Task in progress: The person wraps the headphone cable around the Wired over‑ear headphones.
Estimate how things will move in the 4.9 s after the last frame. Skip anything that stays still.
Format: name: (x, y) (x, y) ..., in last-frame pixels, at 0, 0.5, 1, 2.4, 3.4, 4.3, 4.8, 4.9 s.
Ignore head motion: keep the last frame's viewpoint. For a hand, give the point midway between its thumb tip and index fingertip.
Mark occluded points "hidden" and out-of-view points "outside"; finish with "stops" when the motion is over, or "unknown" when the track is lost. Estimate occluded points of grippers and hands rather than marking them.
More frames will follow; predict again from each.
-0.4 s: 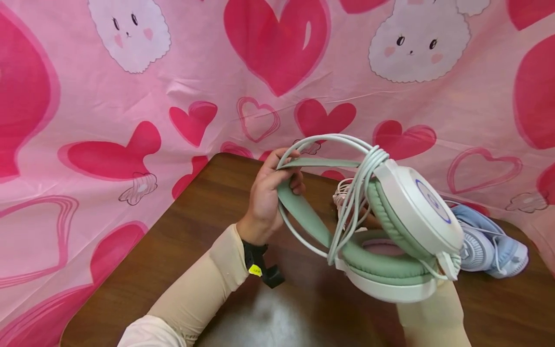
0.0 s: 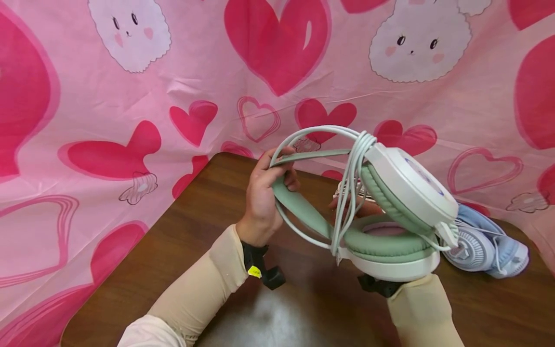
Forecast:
green and white wired headphones: (369, 207) (356, 191) (342, 174) (322, 160) (320, 166) (315, 196) (311, 210) (309, 212)
left hand: (288, 156) (276, 153) (264, 148) (258, 141) (277, 153) (300, 170) (307, 184) (307, 187)

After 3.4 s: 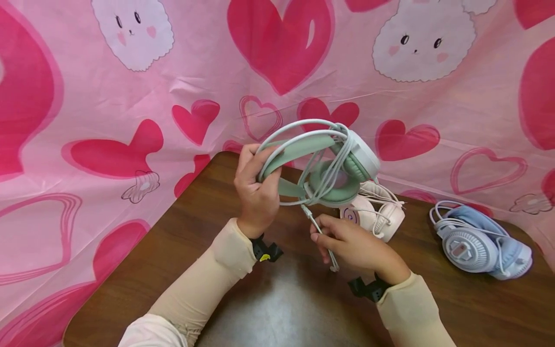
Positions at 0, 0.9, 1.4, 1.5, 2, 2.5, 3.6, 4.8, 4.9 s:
green and white wired headphones: (323, 166) (318, 195) (313, 210) (312, 212) (307, 222) (305, 230) (305, 237) (309, 227) (309, 227)
left hand: (280, 152) (303, 169) (310, 184) (310, 186) (311, 193) (310, 194) (304, 194) (291, 169) (291, 168)
right hand: (313, 241) (314, 248) (314, 252) (315, 252) (322, 251) (334, 247) (355, 241) (353, 197) (353, 196)

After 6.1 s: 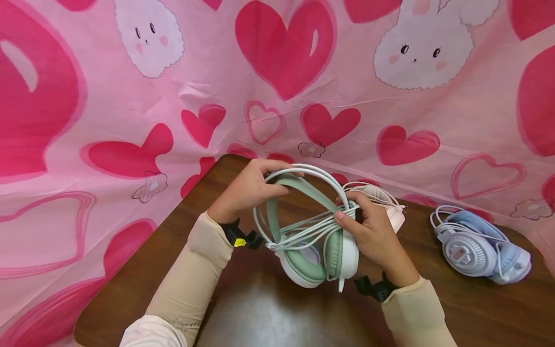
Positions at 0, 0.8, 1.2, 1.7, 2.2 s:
green and white wired headphones: (310, 229) (313, 223) (310, 216) (303, 206) (293, 192)
left hand: (296, 182) (273, 188) (275, 200) (273, 191) (262, 174)
right hand: (338, 208) (345, 204) (343, 201) (336, 194) (323, 182)

